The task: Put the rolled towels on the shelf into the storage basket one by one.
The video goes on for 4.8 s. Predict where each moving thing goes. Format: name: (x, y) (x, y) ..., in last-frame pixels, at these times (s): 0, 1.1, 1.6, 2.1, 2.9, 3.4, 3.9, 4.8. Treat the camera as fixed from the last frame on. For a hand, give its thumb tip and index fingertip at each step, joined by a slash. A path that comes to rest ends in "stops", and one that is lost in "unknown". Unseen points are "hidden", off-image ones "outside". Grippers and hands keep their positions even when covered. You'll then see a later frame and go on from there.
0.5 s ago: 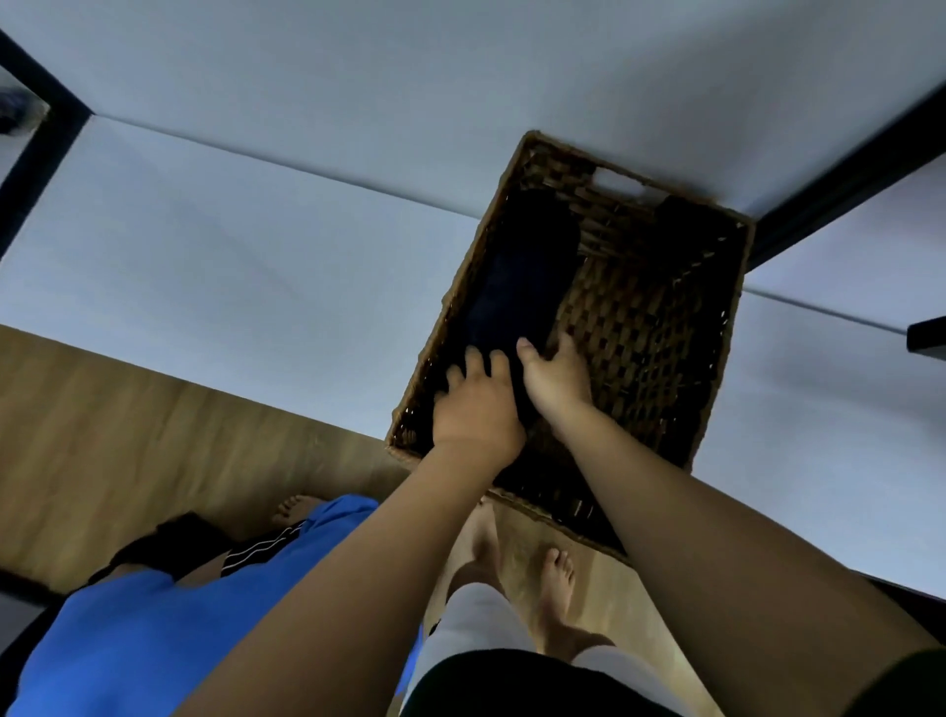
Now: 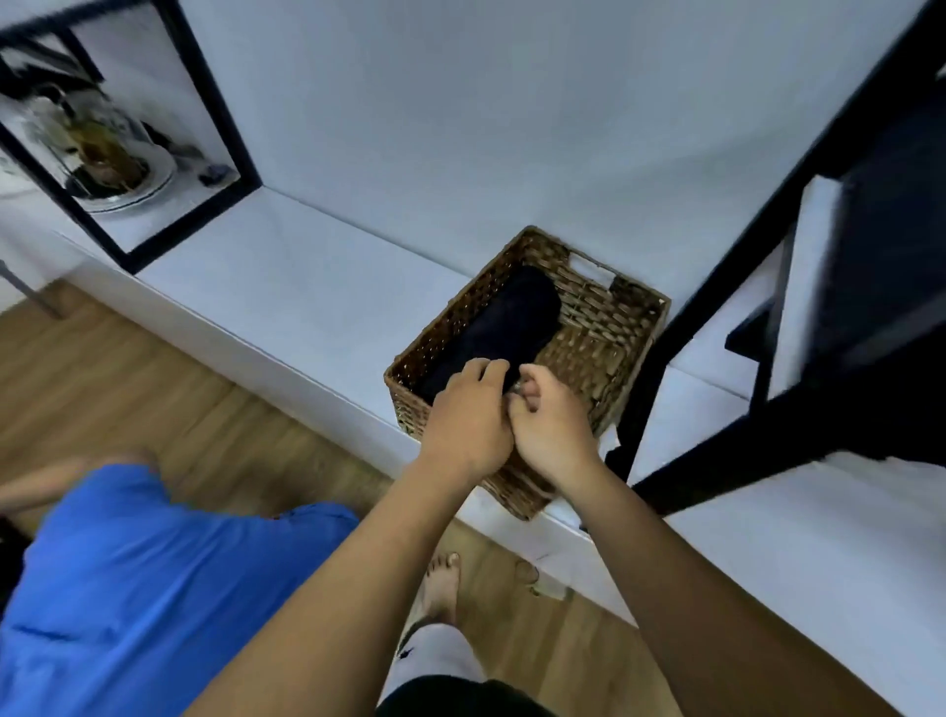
rolled plain navy towel: hidden outside outside (556, 614) (550, 363) (543, 383) stops
left hand: (515, 415)/(516, 375) outside outside (553, 713)/outside (492, 398)/(499, 366) (511, 389)/(502, 365) (677, 534)/(686, 514) outside
right hand: (516, 400)/(518, 371) outside outside (600, 607)/(564, 563) (495, 395)/(550, 366) (508, 405)/(535, 358) (685, 581)/(676, 514) outside

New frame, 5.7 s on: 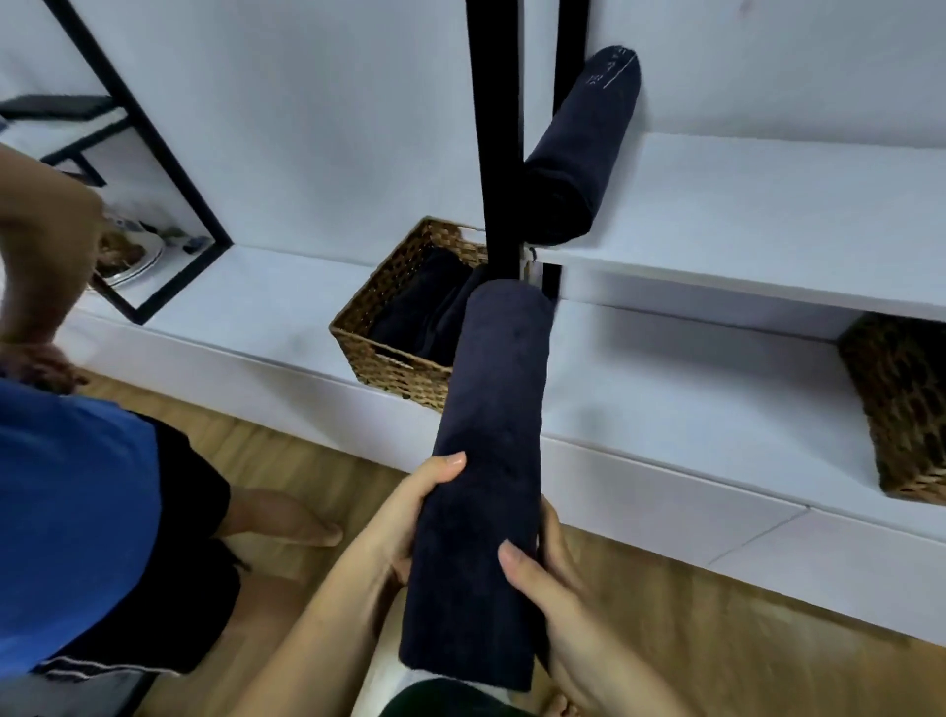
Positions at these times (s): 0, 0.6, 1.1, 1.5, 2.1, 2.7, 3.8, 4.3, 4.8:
rolled plain navy towel: (485, 480) (409, 292) stops
rolled navy towel with white logo: (579, 148) (579, 148) (579, 148) (579, 148) (579, 148) (616, 209) (401, 326) (437, 279) (435, 268)
left hand: (489, 471)/(511, 484) (366, 277)/(370, 283) (368, 292)/(372, 296) (376, 262)/(370, 261) (493, 235)/(501, 226) (546, 232)/(552, 232) (386, 312)/(403, 328) (403, 313)/(404, 285) (410, 308)/(417, 278)
right hand: (474, 567)/(492, 483) (381, 298)/(408, 284) (370, 303)/(418, 292) (383, 289)/(423, 272) (574, 142)/(613, 142) (605, 215)/(636, 208) (383, 353)/(428, 321) (418, 314)/(448, 281) (410, 321)/(442, 287)

